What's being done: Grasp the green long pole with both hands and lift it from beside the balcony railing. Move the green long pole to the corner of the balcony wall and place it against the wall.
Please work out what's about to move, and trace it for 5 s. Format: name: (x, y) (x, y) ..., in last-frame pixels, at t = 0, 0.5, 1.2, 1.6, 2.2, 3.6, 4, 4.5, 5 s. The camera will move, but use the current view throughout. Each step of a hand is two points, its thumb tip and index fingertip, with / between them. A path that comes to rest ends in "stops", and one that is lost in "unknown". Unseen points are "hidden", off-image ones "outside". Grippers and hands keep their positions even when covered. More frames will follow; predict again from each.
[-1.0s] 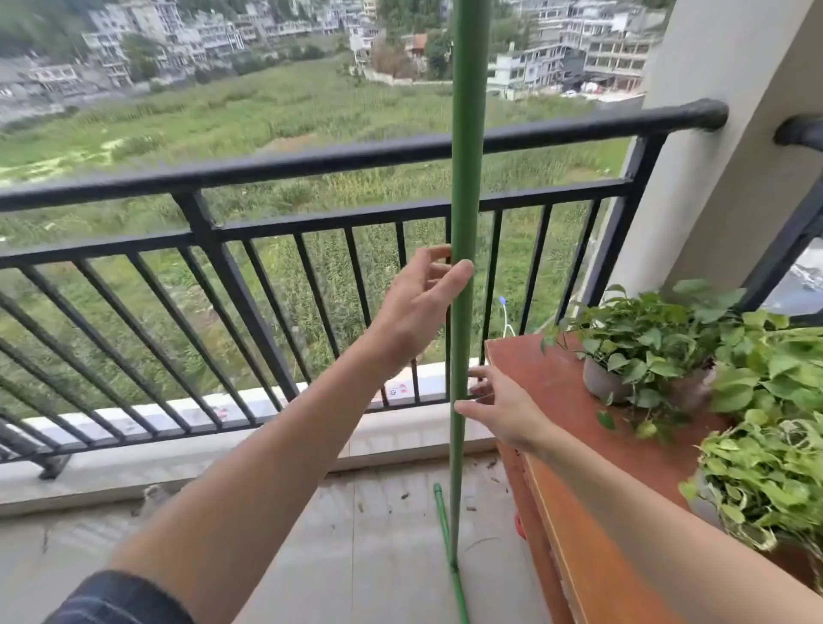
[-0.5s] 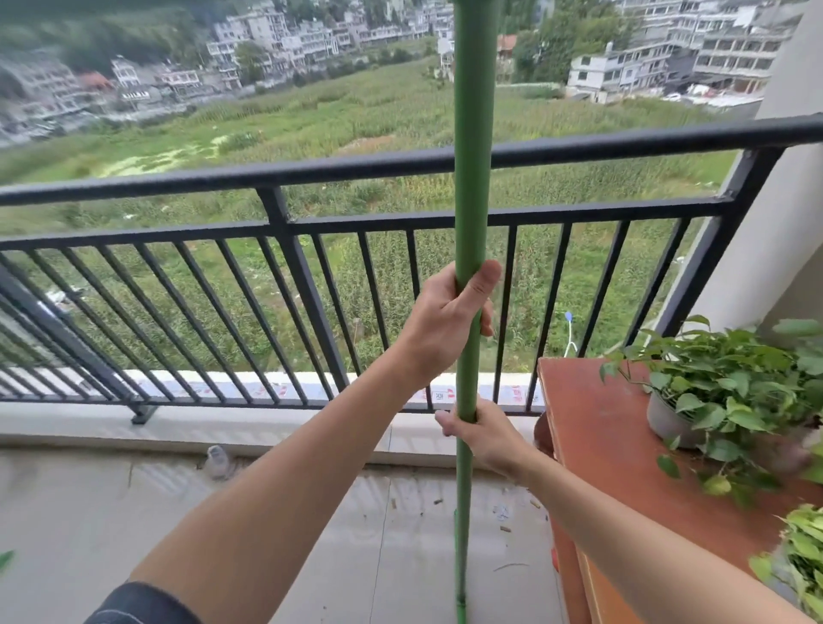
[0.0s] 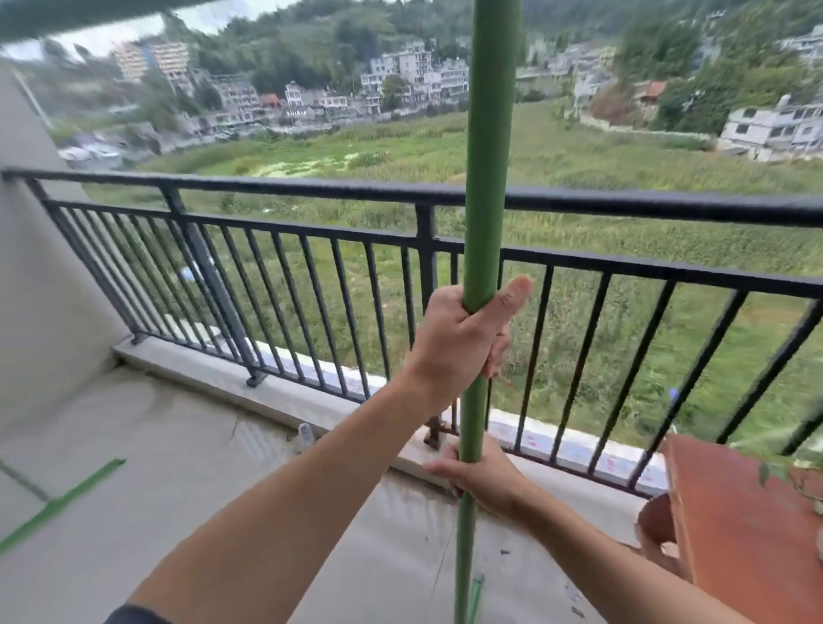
green pole rack with T-shaped feet: (478, 315) (163, 304) outside outside (111, 245) (220, 254) outside stops
left hand: (523, 288)/(501, 331) (209, 308)/(173, 346) (1, 304)/outside outside (115, 247)/(116, 261) (105, 323)/(114, 326) outside outside outside
right hand: (423, 466)/(457, 476) (196, 495)/(226, 490) (38, 469)/(68, 445) (2, 460)/(24, 440) (136, 354)/(146, 355) (213, 346)/(228, 347) (123, 418)/(124, 421) (28, 403)/(26, 407) outside

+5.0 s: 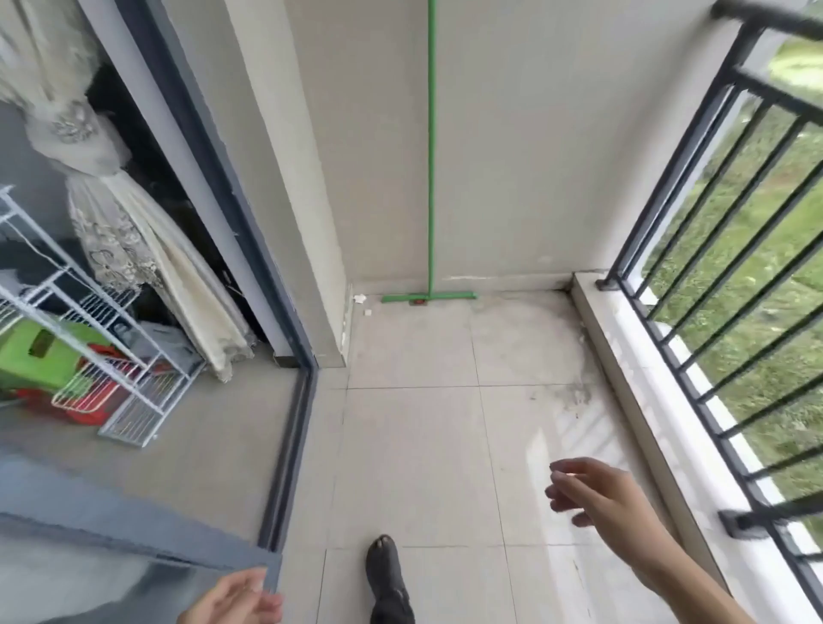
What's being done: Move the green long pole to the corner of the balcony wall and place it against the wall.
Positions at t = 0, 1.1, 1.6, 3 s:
green pole rack with T-shaped feet: (431, 148) (431, 148) (431, 148) (609, 33)
left hand: (245, 571)/(260, 562) (357, 155)/(361, 158) (410, 47)/(412, 46) (608, 7)/(606, 18)
right hand: (555, 476)/(549, 476) (455, 155)/(453, 154) (432, 99)/(437, 101) (570, 97)/(572, 98)

